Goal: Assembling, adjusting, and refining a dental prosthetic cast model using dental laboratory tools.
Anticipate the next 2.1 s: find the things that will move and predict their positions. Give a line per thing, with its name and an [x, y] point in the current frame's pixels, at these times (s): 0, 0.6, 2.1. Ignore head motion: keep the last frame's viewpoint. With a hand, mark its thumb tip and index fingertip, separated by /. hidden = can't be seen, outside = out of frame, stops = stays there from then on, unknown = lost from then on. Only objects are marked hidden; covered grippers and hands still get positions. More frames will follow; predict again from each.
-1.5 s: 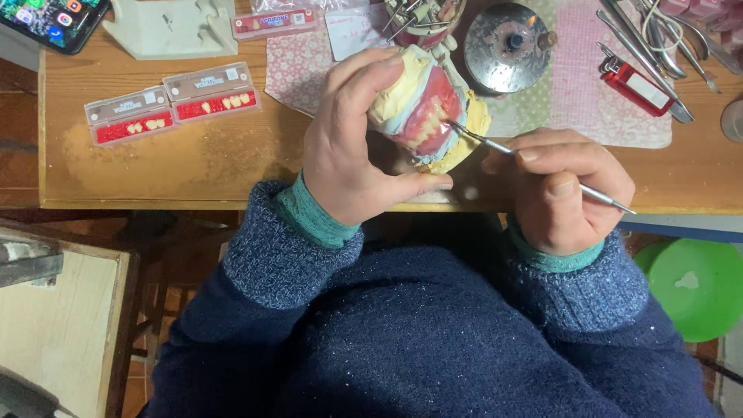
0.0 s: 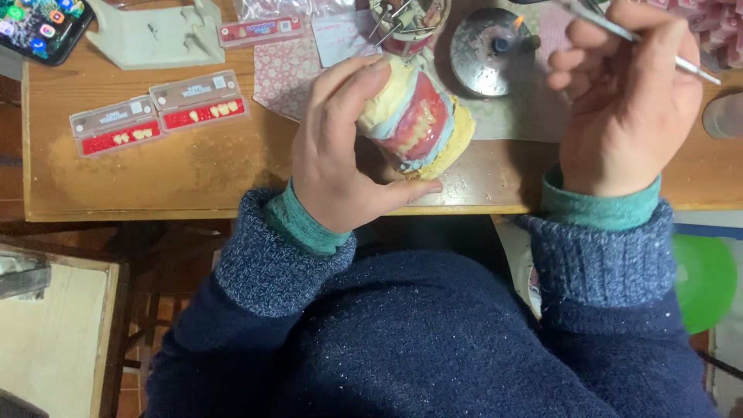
metal wax carving tool: [636, 39] [530, 148] [539, 151]
right hand: [667, 48]/[611, 45] [567, 156]/[523, 150] [567, 168]/[531, 146]

